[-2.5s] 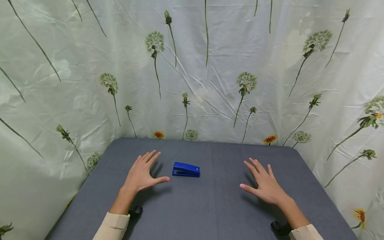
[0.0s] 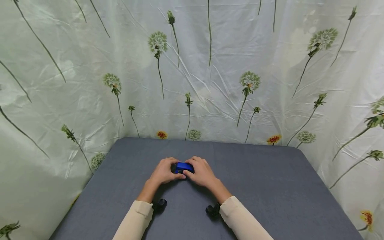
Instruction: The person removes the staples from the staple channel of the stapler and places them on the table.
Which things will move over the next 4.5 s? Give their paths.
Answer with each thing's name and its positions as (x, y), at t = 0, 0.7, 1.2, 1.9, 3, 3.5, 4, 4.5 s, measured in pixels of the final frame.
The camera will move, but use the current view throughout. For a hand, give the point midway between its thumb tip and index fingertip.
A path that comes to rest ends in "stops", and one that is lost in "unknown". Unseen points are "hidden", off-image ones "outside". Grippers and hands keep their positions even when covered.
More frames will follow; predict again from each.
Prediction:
blue stapler: (185, 169) (185, 169) (187, 168) (190, 170) (196, 171) (199, 171) stops
right hand: (182, 168) (177, 167) (181, 163) (188, 159) (207, 160) (214, 163) (218, 167) (220, 170)

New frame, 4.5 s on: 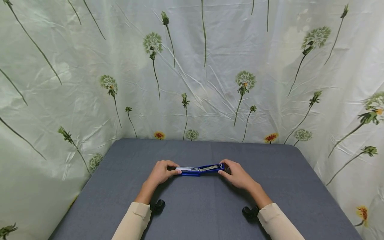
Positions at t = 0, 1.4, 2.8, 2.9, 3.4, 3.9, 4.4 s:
right hand: (217, 170) (194, 168) (188, 171) (187, 170) (187, 170) (189, 169) (193, 167)

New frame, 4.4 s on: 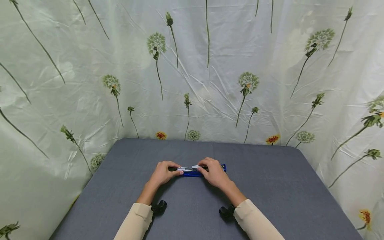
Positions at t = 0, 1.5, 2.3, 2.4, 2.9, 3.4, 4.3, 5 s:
silver strip of staples: (196, 167) (224, 163) (237, 168) (237, 170) (237, 173) stops
right hand: (195, 168) (225, 165) (239, 170) (239, 172) (238, 174) (238, 176) (239, 178) (238, 172)

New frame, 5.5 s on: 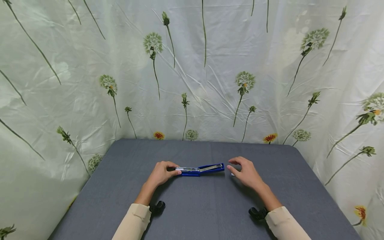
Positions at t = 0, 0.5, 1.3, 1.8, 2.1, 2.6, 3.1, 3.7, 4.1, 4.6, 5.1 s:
right hand: (227, 165) (215, 163) (200, 166) (193, 168) (190, 169) (186, 171) (185, 172) (181, 173) (180, 171) stops

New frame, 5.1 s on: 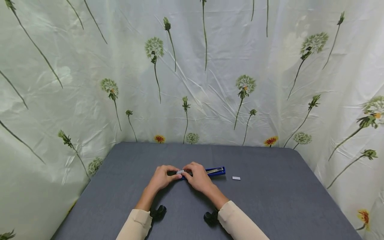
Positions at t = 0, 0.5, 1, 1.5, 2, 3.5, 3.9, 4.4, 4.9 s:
silver strip of staples: (181, 172) (182, 171) (187, 170) (194, 168) (201, 167) (237, 167) (242, 169) (243, 172) (245, 176)
right hand: (180, 173) (183, 171) (187, 170) (194, 169) (202, 168) (239, 169) (243, 171) (245, 174) (248, 177)

